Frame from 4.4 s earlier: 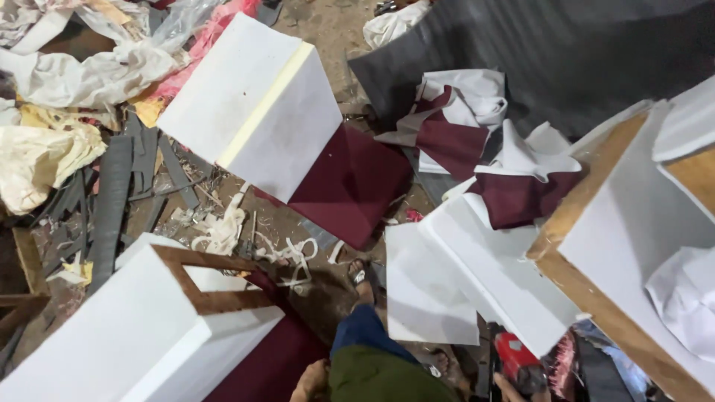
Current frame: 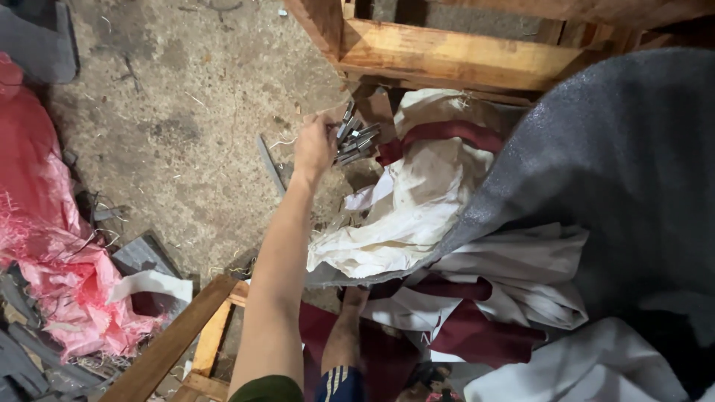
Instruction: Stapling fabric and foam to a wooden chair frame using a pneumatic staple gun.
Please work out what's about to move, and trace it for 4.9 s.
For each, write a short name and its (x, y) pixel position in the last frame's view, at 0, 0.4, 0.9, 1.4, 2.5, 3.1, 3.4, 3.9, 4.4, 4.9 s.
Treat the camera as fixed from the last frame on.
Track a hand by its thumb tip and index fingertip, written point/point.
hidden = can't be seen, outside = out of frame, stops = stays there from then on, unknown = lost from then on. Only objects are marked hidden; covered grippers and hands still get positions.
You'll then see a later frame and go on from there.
bunch of metal staple strips: (344, 128) (336, 127) (318, 112) outside hidden hidden hidden hidden hidden outside
left hand: (334, 129)/(329, 124) (339, 134)/(328, 126) (324, 127)/(322, 123) outside unknown

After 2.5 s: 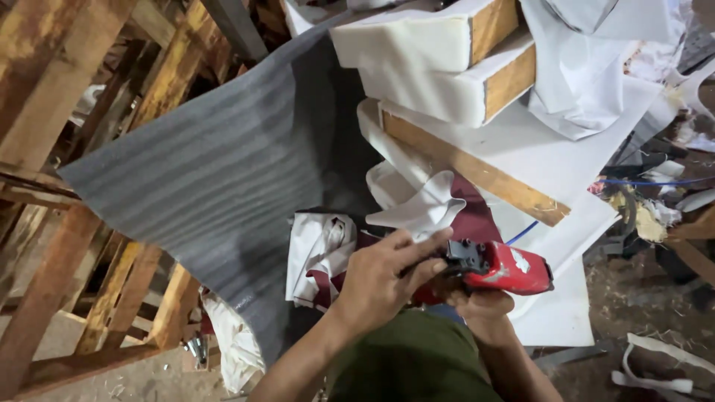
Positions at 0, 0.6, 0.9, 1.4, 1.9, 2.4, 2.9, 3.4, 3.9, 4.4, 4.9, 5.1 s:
red pneumatic staple gun: (497, 268) (514, 271) (519, 271) (519, 268) (530, 271) (427, 252) (451, 236) (529, 248) (560, 277) (540, 276) (548, 282) (553, 287)
bunch of metal staple strips: hidden hidden (362, 234) (438, 225) (420, 234) (407, 240) (398, 245) (386, 242) (394, 249) (423, 238) (431, 237) (433, 237)
blue air hose: (522, 232) (529, 236) (509, 241) (523, 230) (527, 229) (594, 245) (558, 245) (618, 192) (621, 186) (604, 181) (610, 177) (512, 237)
left hand: (443, 267)/(447, 231) (438, 294)/(441, 230) (366, 249)/(380, 221) (446, 227)/(442, 220) (500, 255)/(508, 250) (392, 208)/(412, 197) (392, 222)/(405, 222) (379, 232)/(402, 210) (390, 229)/(413, 231) (414, 242)/(425, 229) (462, 262)/(463, 248) (462, 275)/(466, 259)
right hand: (490, 301)/(460, 267) (499, 306)/(485, 291) (534, 302)/(511, 295) (511, 303)/(495, 292) (508, 303)/(491, 292) (438, 289)/(438, 274) (452, 270)/(452, 257) (514, 282)/(503, 248) (549, 314)/(536, 307) (528, 311)/(511, 297) (530, 317)/(509, 305) (534, 316)/(515, 308)

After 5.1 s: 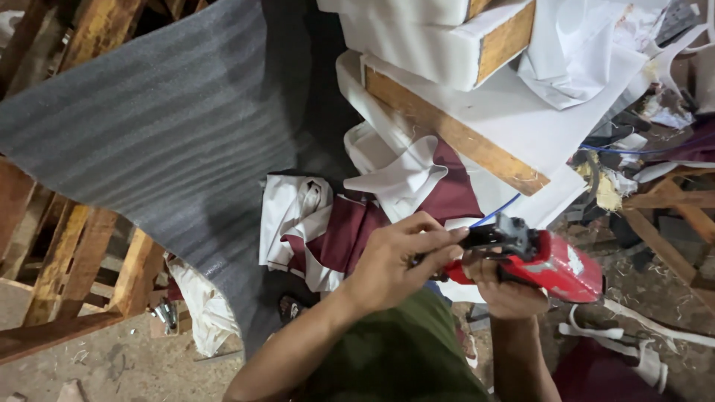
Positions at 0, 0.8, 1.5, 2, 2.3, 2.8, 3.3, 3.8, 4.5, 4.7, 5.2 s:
red pneumatic staple gun: (536, 259) (527, 263) (553, 267) (539, 268) (540, 266) (559, 281) (560, 278) (563, 275) (528, 290) (492, 282) (573, 335)
bunch of metal staple strips: (424, 209) (442, 209) (414, 180) (397, 161) (485, 207) (494, 225) (501, 242) hidden hidden hidden hidden
blue air hose: (499, 209) (477, 215) (479, 212) (482, 216) (524, 196) (516, 204) (528, 203) (538, 195) (494, 221) (508, 229) (613, 212)
left hand: (454, 251)/(460, 235) (454, 220)/(470, 184) (504, 277)/(533, 209) (404, 169)/(415, 142) (488, 221)/(517, 177) (554, 276)/(580, 218) (533, 260)/(542, 242) (513, 280)/(553, 243) (339, 189)/(389, 167) (451, 247)/(458, 192) (535, 279)/(563, 228)
right hand: (516, 287)/(498, 279) (515, 295)/(505, 263) (541, 283)/(512, 262) (575, 296)/(527, 294) (528, 296)/(522, 266) (529, 283)/(529, 234) (528, 296)/(532, 242) (530, 302)/(528, 282) (539, 315)/(528, 311) (514, 307)/(503, 308) (574, 366)/(569, 344)

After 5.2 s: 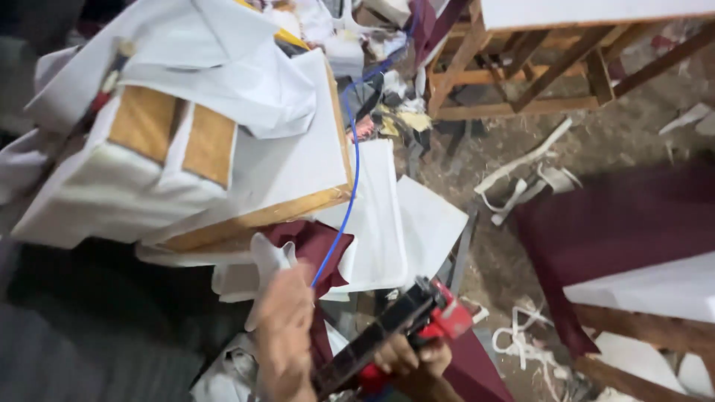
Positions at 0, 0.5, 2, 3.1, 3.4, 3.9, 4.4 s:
red pneumatic staple gun: (402, 324) (552, 208) outside outside outside outside (535, 101)
blue air hose: (353, 195) (430, 141) (518, 7) outside outside outside (430, 52)
left hand: (302, 359)/(295, 284) (493, 205)/(493, 199) outside outside outside outside outside
right hand: (449, 318)/(428, 310) (556, 210)/(546, 213) outside outside outside outside (524, 98)/(521, 105)

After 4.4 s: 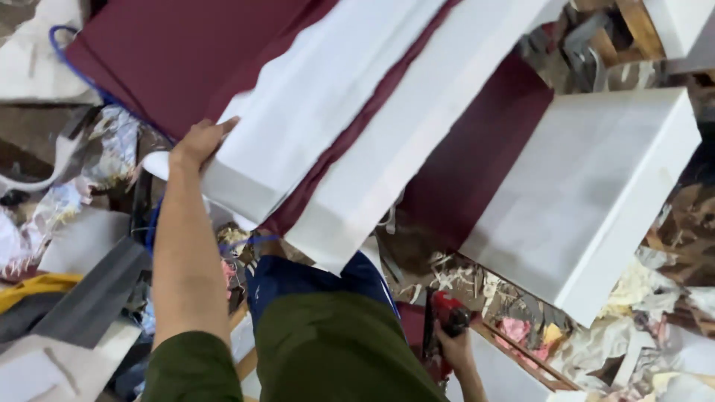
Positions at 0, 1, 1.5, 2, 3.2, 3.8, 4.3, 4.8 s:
red pneumatic staple gun: (445, 322) (483, 267) (488, 258) (492, 252) (542, 120) (568, 10) outside outside
blue air hose: (259, 239) (363, 233) (379, 207) (392, 188) (463, 155) (554, 120) (439, 205) (283, 103)
maroon and white fabric cover: (313, 106) (513, 128) (516, 114) (441, 82) (410, 46) (385, 77) stops
left hand: (235, 118)/(218, 129) (444, 174)/(424, 161) (474, 145)/(460, 117) (445, 112)/(438, 104) (447, 124)/(438, 125) (477, 115)/(462, 115) (387, 287)/(380, 283) outside
right hand: (435, 325)/(436, 330) (477, 271)/(478, 271) unknown

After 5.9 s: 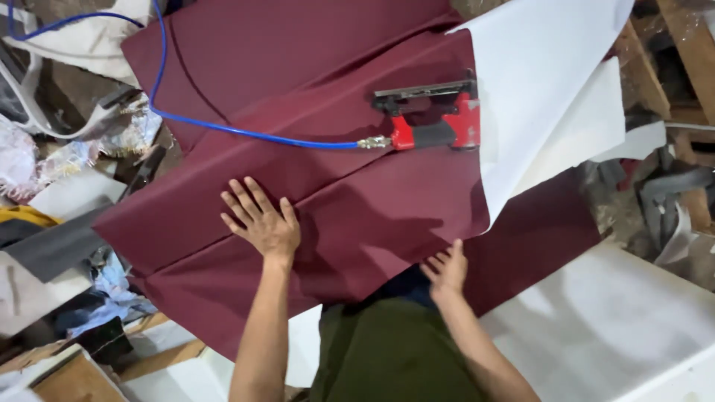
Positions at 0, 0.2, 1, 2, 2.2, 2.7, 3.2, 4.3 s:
red pneumatic staple gun: (433, 117) (433, 117) (433, 117) (433, 117) (433, 117) (433, 117) (433, 117) (450, 107)
blue air hose: (240, 132) (240, 132) (240, 132) (240, 132) (240, 132) (240, 132) (240, 132) (260, 129)
maroon and white fabric cover: (357, 190) (357, 190) (340, 184) (342, 196) (334, 189) (331, 191) (330, 191) (334, 185)
left hand: (283, 196)/(245, 179) (284, 195)/(245, 178) (429, 238)/(415, 204) (423, 252)/(427, 209) (403, 201)/(402, 169) (432, 234)/(416, 195) (429, 234)/(444, 210) (412, 230)/(429, 210)
right hand: (455, 237)/(446, 243) (439, 223)/(433, 228) (426, 233)/(423, 228) (443, 227)/(424, 216) (441, 229)/(428, 218) (432, 226)/(418, 219) (429, 221)/(417, 214) (441, 106)/(448, 106)

